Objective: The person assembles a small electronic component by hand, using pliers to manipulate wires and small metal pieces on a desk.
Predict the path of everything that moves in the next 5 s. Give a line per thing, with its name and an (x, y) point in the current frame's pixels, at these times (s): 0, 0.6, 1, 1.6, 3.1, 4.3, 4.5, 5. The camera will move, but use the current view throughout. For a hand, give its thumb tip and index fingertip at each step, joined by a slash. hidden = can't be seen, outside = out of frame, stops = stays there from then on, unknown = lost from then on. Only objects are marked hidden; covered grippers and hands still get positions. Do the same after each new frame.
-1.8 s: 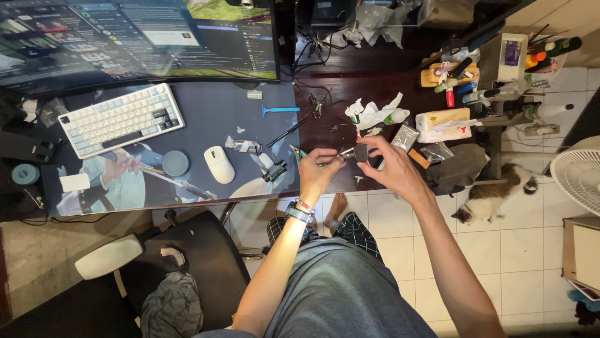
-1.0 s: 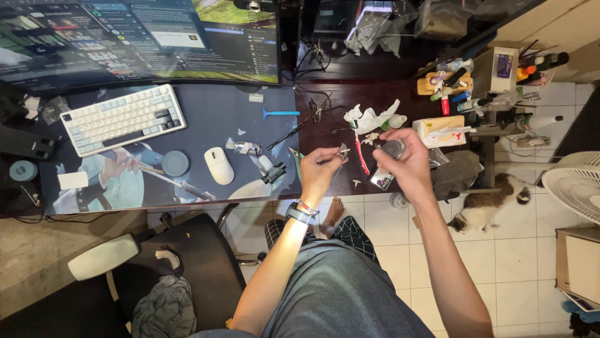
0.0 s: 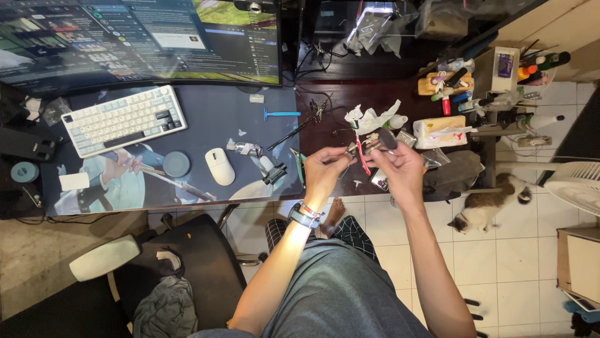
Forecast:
round dark metal spool: (385, 140) (372, 149) (369, 151) (368, 154) (371, 154) (397, 142) (411, 141) (424, 149)
small metal press tool with wire loop: (352, 149) (353, 149) (352, 152) (352, 154) (355, 155) (375, 148) (381, 150) (388, 163)
left hand: (348, 157)/(348, 149) (349, 156)/(348, 149) (349, 157)/(348, 149) (351, 157)/(349, 149) (354, 159)/(353, 150) (368, 156)/(368, 146) (378, 174)/(371, 147) (379, 177)/(375, 162)
right hand: (374, 151)/(374, 143) (364, 155)/(365, 148) (363, 156)/(366, 149) (367, 160)/(368, 147) (365, 160)/(365, 148) (382, 151)/(382, 142) (394, 149)/(392, 141) (401, 167)/(397, 154)

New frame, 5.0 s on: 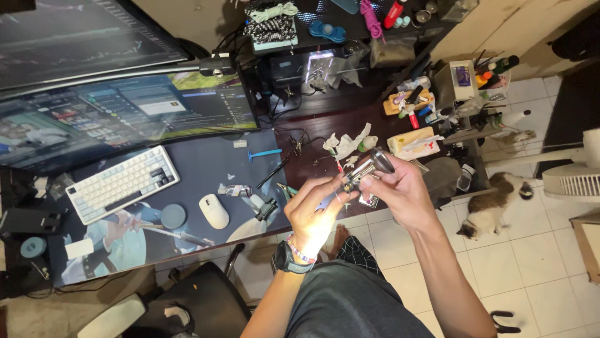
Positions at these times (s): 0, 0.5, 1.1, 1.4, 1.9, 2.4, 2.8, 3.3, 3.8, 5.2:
round dark metal spool: (379, 161) (354, 179) (354, 187) (355, 192) (351, 188) (368, 192) (402, 187) (416, 184) (416, 185) (330, 211)
small metal press tool with wire loop: (352, 178) (358, 218) (354, 219) (356, 223) (353, 213) (373, 211) (403, 210) (423, 204) (419, 207) (340, 219)
left hand: (346, 192)/(339, 179) (364, 222)/(333, 175) (365, 226)/(357, 182) (364, 232)/(357, 188) (365, 222)/(348, 183) (385, 220)/(368, 182) (413, 216)/(401, 177) (435, 212)/(422, 172) (431, 213)/(414, 175) (350, 219)/(326, 206)
right hand: (365, 180)/(360, 169) (360, 201)/(350, 199) (360, 205)/(349, 201) (360, 212)/(354, 212) (384, 196)/(376, 189) (402, 198)/(399, 196) (406, 202)/(397, 204) (422, 199)/(416, 200) (419, 200)/(414, 202) (358, 209)/(357, 205)

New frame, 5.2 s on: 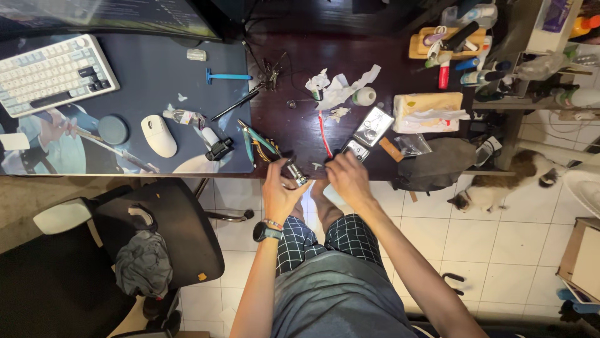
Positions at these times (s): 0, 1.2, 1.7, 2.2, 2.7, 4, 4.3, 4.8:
round dark metal spool: (291, 168) (310, 155) (311, 154) (316, 152) (312, 151) (320, 160) (317, 162) (317, 166)
small metal press tool with wire loop: (300, 179) (319, 170) (322, 170) (326, 168) (323, 167) (323, 178) (325, 181) (326, 184)
small pale green hand tool: (317, 165) (336, 173) (336, 169) (340, 167) (330, 170) hidden hidden (348, 169)
left hand: (312, 182)/(288, 160) (332, 171)/(308, 149) (337, 172)/(311, 149) (338, 171)/(312, 145) (334, 170)/(311, 145) (335, 190)/(321, 154) (332, 189)/(317, 160) (333, 190)/(316, 163)
right hand: (329, 170)/(329, 165) (338, 170)/(335, 165) (342, 165)/(338, 163) (345, 157)/(340, 158) (332, 169)/(337, 176) (328, 183)/(335, 179) (362, 160)/(353, 169) (353, 168)/(352, 166)

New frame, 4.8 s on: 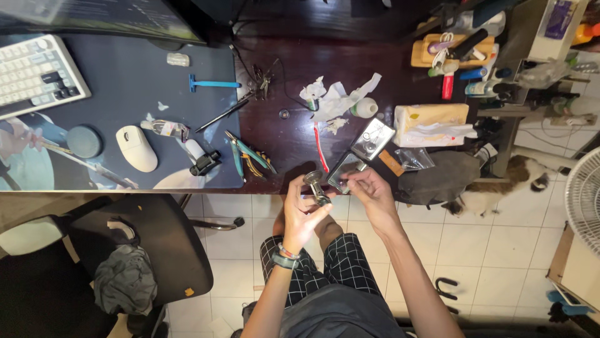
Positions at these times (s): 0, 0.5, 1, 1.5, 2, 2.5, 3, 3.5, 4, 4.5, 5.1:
round dark metal spool: (313, 180) (309, 185) (326, 181) (328, 177) (323, 176) (292, 168) (275, 170) (269, 179) (271, 175) (272, 166) (279, 162)
small metal press tool with wire loop: (322, 199) (323, 203) (336, 197) (338, 194) (334, 192) (296, 191) (284, 190) (284, 200) (289, 196) (280, 189) (283, 183)
small pale green hand tool: (345, 183) (342, 188) (370, 176) hidden hidden hidden (339, 179) (336, 183) (333, 186) stops
left hand: (330, 206)/(311, 177) (333, 210)/(308, 180) (344, 204)/(323, 174) (346, 199)/(325, 171) (342, 198)/(321, 172) (301, 195)/(290, 168) (294, 193)/(277, 169) (294, 205)/(270, 179) (300, 202)/(271, 173) (285, 194)/(278, 167) (285, 186)/(286, 164)
right hand: (351, 182)/(350, 180) (351, 185)/(351, 183) (372, 177)/(376, 169) (362, 177)/(366, 170) (354, 167)/(357, 166) (334, 175)/(333, 175) (322, 171)/(326, 168) (309, 178)/(308, 181) (314, 183)/(313, 185) (308, 182)/(308, 178) (312, 183)/(313, 175)

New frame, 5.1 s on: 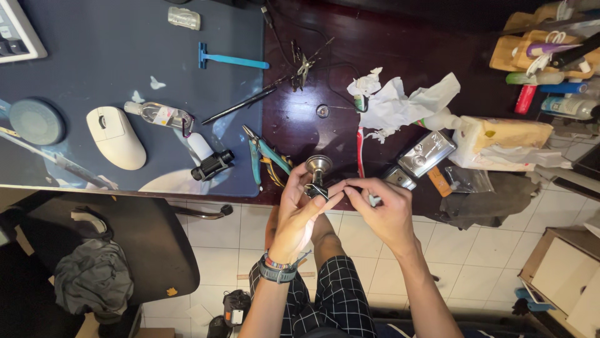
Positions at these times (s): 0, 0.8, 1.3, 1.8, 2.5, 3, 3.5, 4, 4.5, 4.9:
round dark metal spool: (319, 166) (332, 157) (322, 135) (324, 142) (325, 167) (344, 170) stops
small metal press tool with wire loop: (316, 190) (338, 174) (323, 156) (323, 162) hidden hidden hidden hidden hidden hidden
small pale green hand tool: (373, 199) (392, 204) (373, 206) (352, 199) (357, 193) hidden hidden hidden hidden hidden
left hand: (323, 196)/(317, 163) (336, 179)/(330, 150) (316, 161)/(323, 139) (310, 166)/(327, 148) (321, 188)/(331, 169) (336, 198)/(332, 179) (368, 213)/(372, 203) (381, 219)/(385, 213) (391, 204)/(396, 200) (383, 204)/(385, 197)
right hand: (349, 189)/(351, 179) (372, 193)/(372, 191) (353, 196)/(356, 193) (333, 190)/(336, 187) (339, 182)/(336, 181) (350, 182)/(339, 183) (362, 194)/(352, 196) (371, 200)/(360, 200) (396, 206)/(379, 189) (415, 220)/(410, 172)

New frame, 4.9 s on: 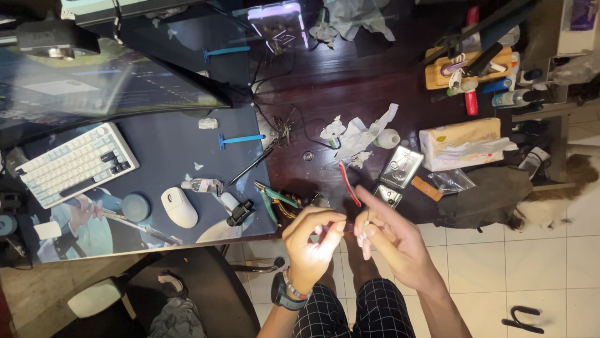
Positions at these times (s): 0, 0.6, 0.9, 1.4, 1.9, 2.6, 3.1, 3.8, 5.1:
left hand: (341, 221)/(338, 215) (330, 220)/(334, 217) (331, 222)/(338, 221) (336, 221)/(342, 219) (337, 218)/(343, 217) (335, 218)/(338, 214) (331, 218)/(333, 216) (335, 223)/(336, 219) (346, 237)/(343, 230)
right hand: (369, 229)/(360, 194) (371, 221)/(371, 210) (373, 229)/(379, 224) (373, 227)/(378, 223) (372, 228)/(376, 221) (369, 224)/(375, 212) (362, 231)/(369, 221) (352, 234)/(352, 221) (365, 240)/(361, 227)

